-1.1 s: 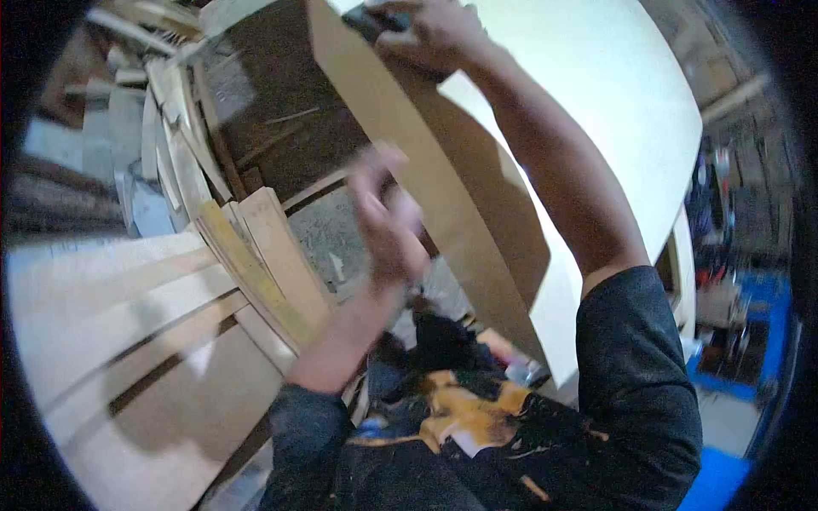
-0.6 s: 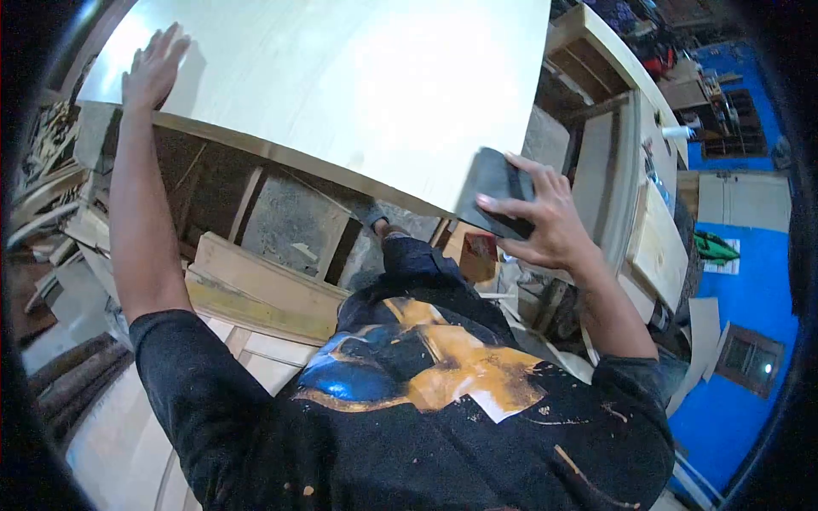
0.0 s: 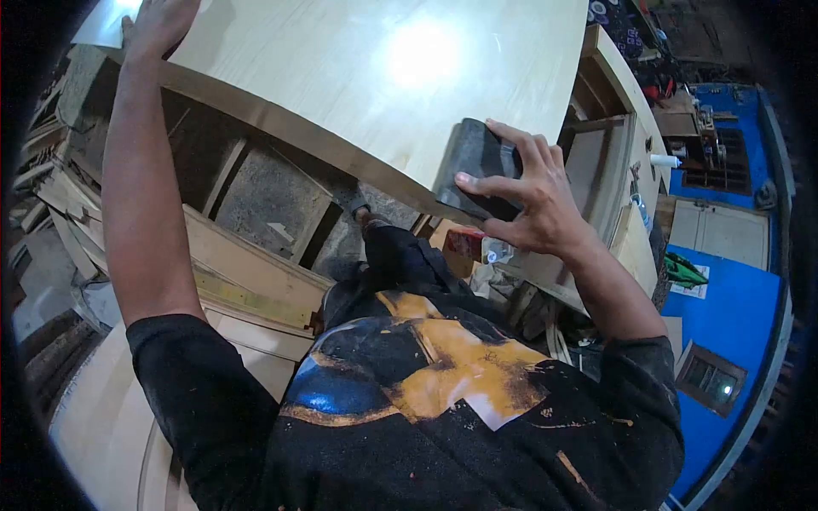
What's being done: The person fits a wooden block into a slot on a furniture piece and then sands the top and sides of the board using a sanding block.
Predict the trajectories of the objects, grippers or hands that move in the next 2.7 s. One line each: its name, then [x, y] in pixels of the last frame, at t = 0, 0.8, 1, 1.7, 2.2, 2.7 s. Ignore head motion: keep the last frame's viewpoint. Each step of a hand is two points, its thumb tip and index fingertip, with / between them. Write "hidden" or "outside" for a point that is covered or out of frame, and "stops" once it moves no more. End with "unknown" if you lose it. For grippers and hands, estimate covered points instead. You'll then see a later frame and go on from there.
dark grey sanding block: [482, 172] [237, 31] [198, 21] hidden [131, 12] [517, 196]
left hand: outside [300, 136]/[255, 102] [329, 119]/[239, 88] [330, 104]/[244, 78] [319, 116]/[242, 86] [238, 12]/outside
right hand: [490, 222]/[461, 190] [246, 72]/[214, 45] [203, 55]/[175, 32] unknown

